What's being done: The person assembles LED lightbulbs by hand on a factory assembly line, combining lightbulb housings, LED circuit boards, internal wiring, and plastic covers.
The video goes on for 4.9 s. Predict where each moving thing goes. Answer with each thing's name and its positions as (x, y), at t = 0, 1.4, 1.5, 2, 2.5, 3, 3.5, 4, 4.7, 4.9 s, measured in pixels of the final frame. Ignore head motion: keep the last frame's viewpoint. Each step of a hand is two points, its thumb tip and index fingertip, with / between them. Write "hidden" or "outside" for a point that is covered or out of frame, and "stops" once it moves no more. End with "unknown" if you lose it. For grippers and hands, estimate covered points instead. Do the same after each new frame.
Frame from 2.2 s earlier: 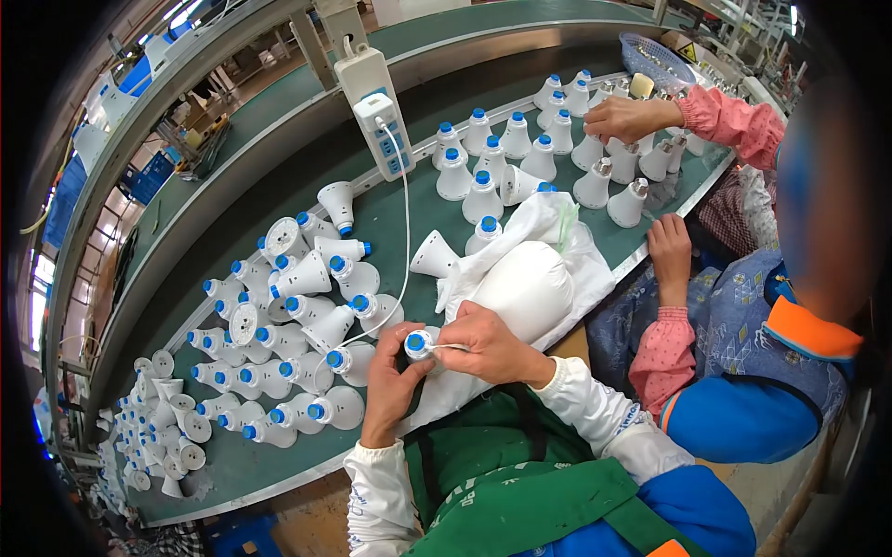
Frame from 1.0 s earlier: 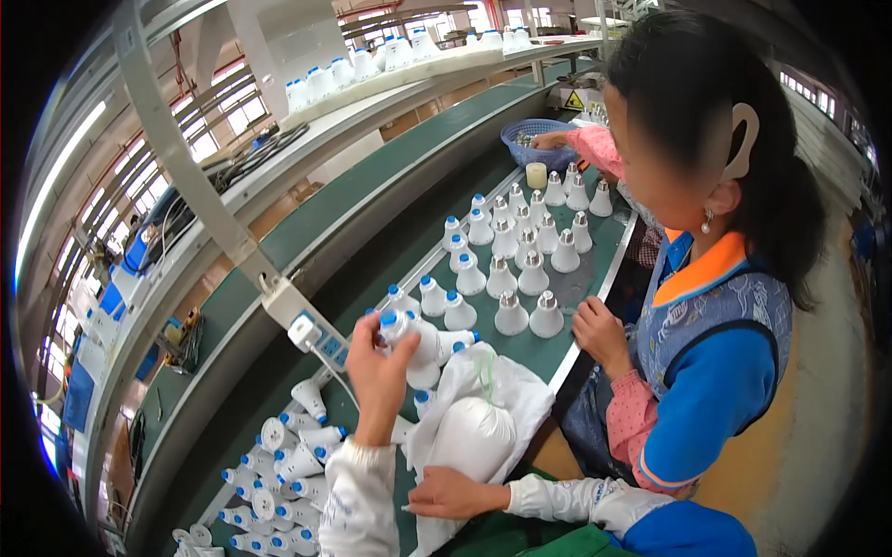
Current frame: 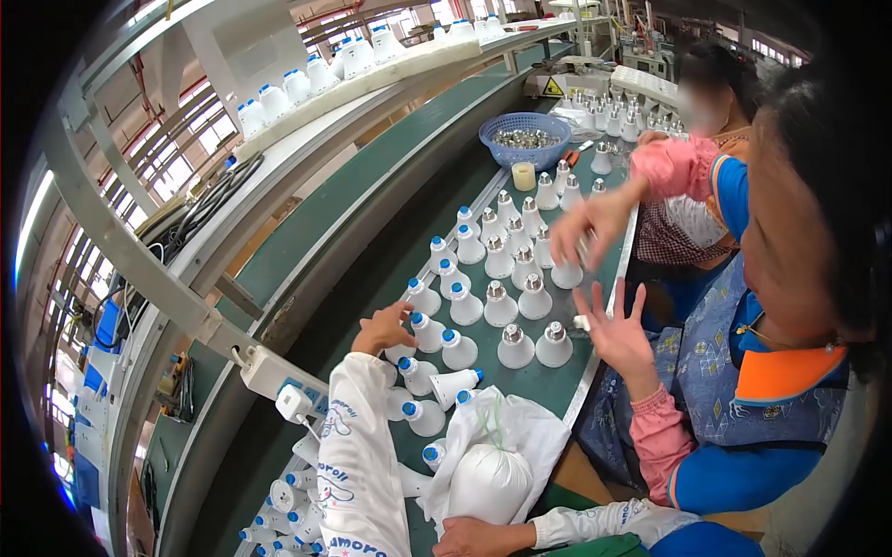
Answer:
white bulb housing with blue cap: (428, 333) outside outside outside outside outside outside stops
white glue piping bag: (488, 487) (470, 515) (469, 518) (468, 515) (469, 513) stops
left hand: (417, 340)/(409, 311) outside outside/(409, 556) outside/(415, 556) outside/(415, 549) outside/(417, 547) outside/(418, 550) outside/(406, 544) outside outside

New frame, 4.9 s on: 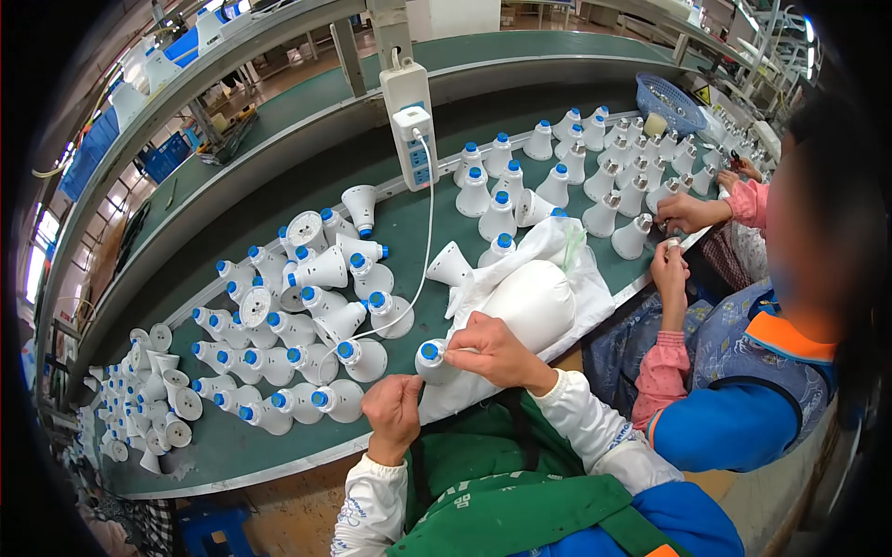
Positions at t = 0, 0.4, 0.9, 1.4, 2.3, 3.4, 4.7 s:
white bulb housing with blue cap: (435, 361) (435, 361) (433, 356) (433, 357) (435, 352) (446, 248) (541, 163)
left hand: (418, 375)/(411, 386) (440, 373)/(411, 354) (452, 366)/(427, 342) (448, 373)/(426, 336) (448, 372)/(432, 334) (452, 264)/(424, 218) (440, 385)/(416, 355)
right hand: (450, 360)/(453, 359) (451, 360)/(454, 359) (452, 364)/(454, 363) (452, 363)/(453, 361) (453, 357)/(454, 355) (468, 370)/(449, 351) (458, 363)/(464, 351)

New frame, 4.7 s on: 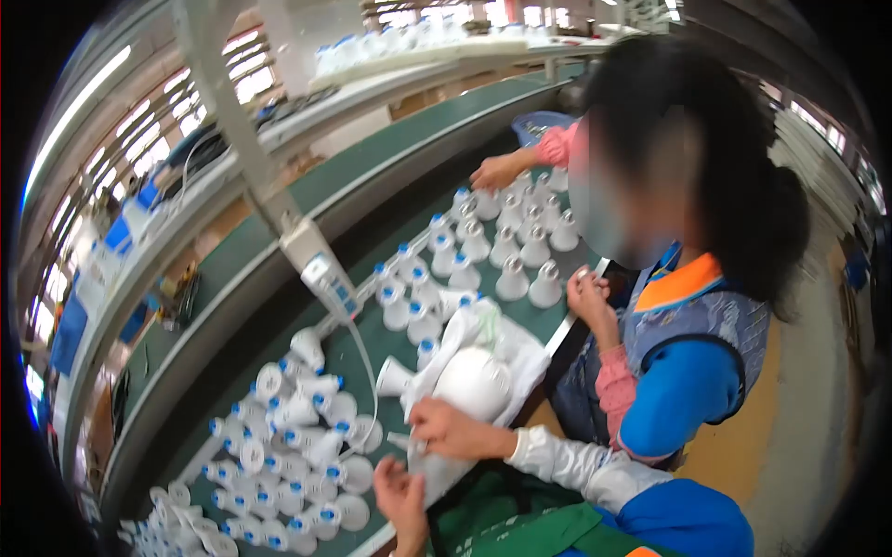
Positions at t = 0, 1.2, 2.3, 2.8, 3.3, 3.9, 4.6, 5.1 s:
white bulb housing with blue cap: (394, 377) (394, 377) (394, 377) (401, 383) (397, 444) (409, 447) stops
left hand: (416, 475)/(388, 457) (398, 444)/(410, 437) (422, 438)/(408, 422) (393, 377)/(390, 369) (406, 444)/(388, 431) (420, 450)/(392, 436) stops
right hand: (422, 454)/(422, 443) (450, 448)/(420, 420) (427, 441)/(414, 425) (431, 431)/(417, 411) (424, 428)/(417, 406) (413, 449)/(413, 432) (429, 466)/(431, 455) (432, 464)/(424, 454)

